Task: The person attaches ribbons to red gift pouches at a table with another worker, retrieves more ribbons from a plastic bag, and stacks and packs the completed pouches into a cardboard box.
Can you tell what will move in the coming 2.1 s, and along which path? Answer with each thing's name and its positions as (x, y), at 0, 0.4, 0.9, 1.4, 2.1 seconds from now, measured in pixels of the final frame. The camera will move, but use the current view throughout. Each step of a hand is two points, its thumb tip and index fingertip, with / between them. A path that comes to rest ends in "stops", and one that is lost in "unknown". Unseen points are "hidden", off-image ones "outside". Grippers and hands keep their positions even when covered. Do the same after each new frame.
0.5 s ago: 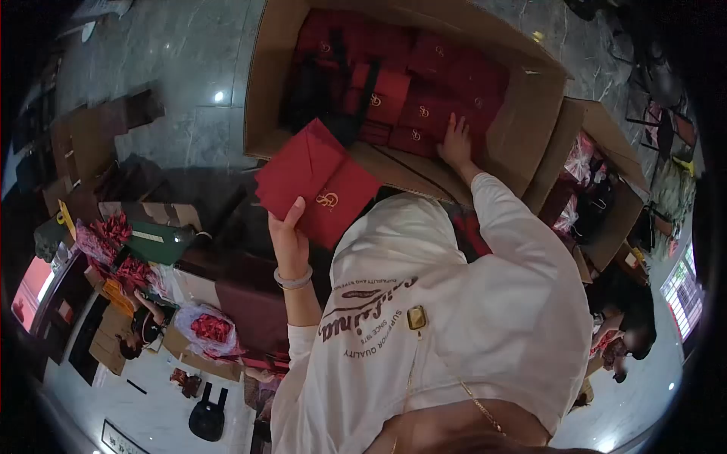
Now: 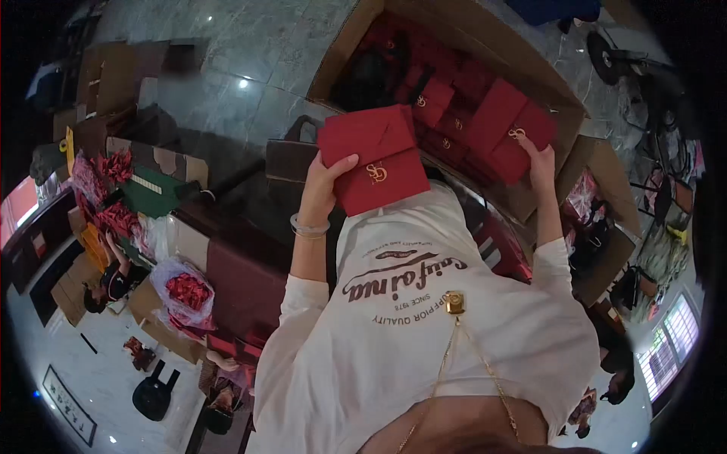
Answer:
stack of red gift pouches: (373, 159) (350, 179) (265, 169) (271, 207) (361, 201)
stack of red gift pouches: (509, 129) (428, 134) (310, 147) (280, 207) (362, 208)
left hand: (353, 155)/(344, 137) (332, 174)/(328, 152) (280, 198)/(275, 175) (264, 234)/(260, 210) (340, 221)/(328, 194)
right hand: (521, 135)/(521, 126) (450, 119)/(434, 99) (332, 149)/(315, 143) (321, 215)/(336, 193) (449, 99)/(448, 102)

